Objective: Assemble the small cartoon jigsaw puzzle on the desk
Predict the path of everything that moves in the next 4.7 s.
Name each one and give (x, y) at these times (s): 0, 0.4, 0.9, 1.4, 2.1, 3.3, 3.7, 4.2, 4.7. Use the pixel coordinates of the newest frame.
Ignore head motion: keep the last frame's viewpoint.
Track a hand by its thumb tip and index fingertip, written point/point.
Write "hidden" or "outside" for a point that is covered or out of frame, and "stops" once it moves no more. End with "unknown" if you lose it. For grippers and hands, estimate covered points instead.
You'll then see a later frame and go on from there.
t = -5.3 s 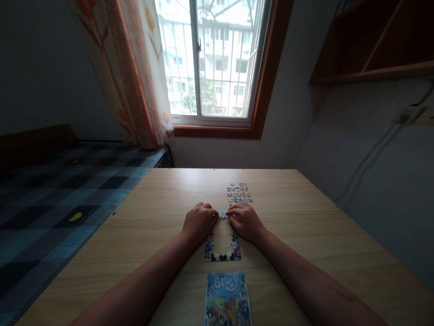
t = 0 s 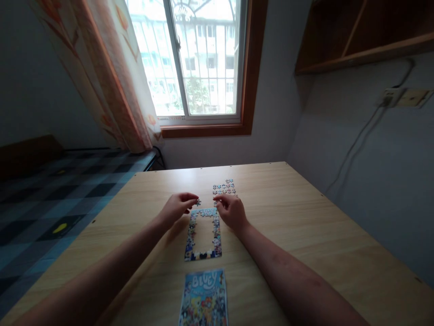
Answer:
small blue jigsaw piece: (199, 202) (197, 212) (200, 215) (201, 216) stops
left hand: (198, 200)/(199, 200) (195, 210)/(197, 210) (197, 212)/(200, 212) (197, 216)/(198, 216) (197, 214)/(201, 213) (198, 212)/(193, 201) (197, 213)/(192, 202) (180, 201)/(178, 194) (178, 202)/(178, 196)
right hand: (219, 203)/(212, 201) (210, 212)/(205, 213) (206, 216)/(202, 218) (206, 219)/(201, 223) (206, 219)/(201, 222) (236, 192)/(231, 195) (237, 191)/(237, 197) (266, 189)/(265, 189) (251, 191)/(248, 184)

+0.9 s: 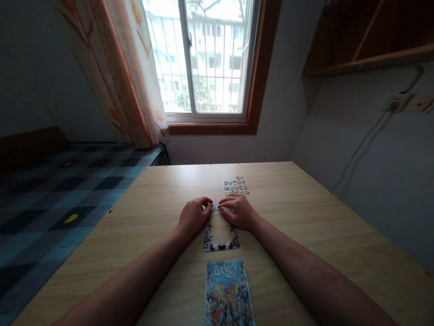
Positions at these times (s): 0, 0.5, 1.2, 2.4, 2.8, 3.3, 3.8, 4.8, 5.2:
left hand: (211, 205)/(214, 205) (210, 208)/(212, 209) (211, 206)/(214, 206) (211, 205)/(205, 194) (210, 206)/(204, 195) (194, 193)/(192, 187) (192, 194)/(192, 189) (195, 197)/(197, 192) (195, 198)/(198, 193)
right hand: (221, 209)/(217, 211) (221, 211)/(216, 215) (221, 211)/(216, 215) (251, 186)/(245, 189) (251, 185)/(250, 192) (276, 185)/(276, 186) (261, 187)/(257, 181) (256, 177)/(254, 175) (242, 173)/(240, 173)

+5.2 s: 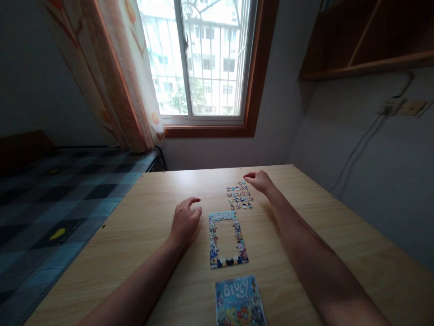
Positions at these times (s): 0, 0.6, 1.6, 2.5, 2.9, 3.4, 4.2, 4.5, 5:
small blue patterned jigsaw piece: (234, 194) (234, 194) (234, 194) (234, 194) (234, 194) (233, 186) (212, 205) stops
left hand: (198, 207)/(200, 201) (198, 208)/(200, 201) (200, 208)/(202, 203) (200, 209)/(203, 204) (199, 209)/(202, 204) (200, 209)/(203, 204) (208, 210)/(208, 209) stops
right hand: (245, 178)/(243, 178) (242, 182)/(240, 181) (240, 186)/(238, 185) (234, 194)/(235, 194) (234, 195)/(235, 194) (232, 186)/(233, 188) (213, 204)/(216, 205) (213, 206)/(216, 206) (216, 199)/(217, 199)

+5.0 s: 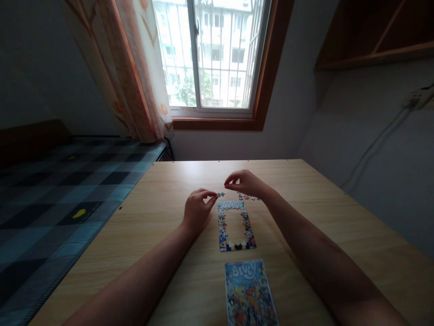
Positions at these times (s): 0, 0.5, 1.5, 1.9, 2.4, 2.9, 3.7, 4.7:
small blue patterned jigsaw piece: (220, 195) (225, 199) (226, 207) stops
left hand: (216, 196)/(218, 196) (222, 198)/(223, 198) (221, 204)/(220, 195) (220, 205)/(220, 197) (222, 203)/(221, 196) (223, 206)/(221, 196) (215, 206)/(225, 207) (207, 199)/(218, 197)
right hand: (225, 187)/(225, 187) (228, 202)/(226, 200) (228, 211)/(226, 213) (228, 212)/(226, 216) (238, 194)/(232, 196) (233, 207)/(231, 211) (275, 171)/(265, 173) (268, 172)/(260, 173)

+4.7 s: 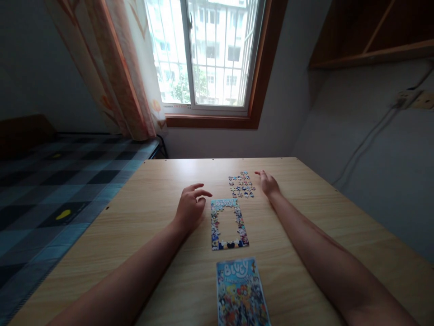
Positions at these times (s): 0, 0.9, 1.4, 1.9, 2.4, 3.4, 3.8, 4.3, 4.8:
small multicolored jigsaw piece: (247, 173) (257, 174) (260, 174) (259, 176) (263, 181) (224, 196) (221, 197) (221, 201) (224, 209)
left hand: (200, 198)/(211, 196) (198, 196)/(206, 189) (199, 195)/(208, 190) (200, 197)/(208, 191) (200, 197)/(207, 192) (224, 205)/(222, 198) (220, 201)/(219, 198) (219, 202)/(218, 199) (217, 206)/(219, 206)
right hand: (262, 171)/(254, 172) (257, 172)/(257, 173) (262, 175)/(261, 170) (260, 177)/(260, 175) (265, 186)/(262, 181) (226, 199)/(225, 192) (222, 199)/(224, 192) (225, 202)/(222, 201) (230, 210)/(225, 211)

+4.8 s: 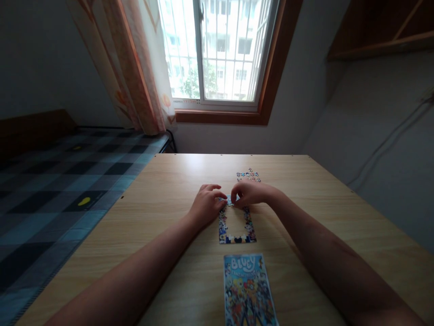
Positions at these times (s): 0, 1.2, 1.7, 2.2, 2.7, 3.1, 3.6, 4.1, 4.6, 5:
left hand: (224, 200)/(227, 200) (212, 193)/(222, 190) (216, 196)/(225, 196) (218, 199)/(230, 200) (211, 190)/(216, 182) (208, 190)/(208, 184) (187, 184)/(181, 176) (192, 183)/(194, 176) (182, 182)/(187, 173) (183, 183)/(189, 177)
right hand: (237, 205)/(232, 205) (236, 193)/(233, 194) (282, 165)/(279, 166) (286, 163)/(278, 169) (272, 179)/(270, 175) (270, 180)/(271, 174) (269, 180)/(270, 174) (268, 177)/(268, 171) (270, 176)/(266, 173) (271, 176)/(265, 173)

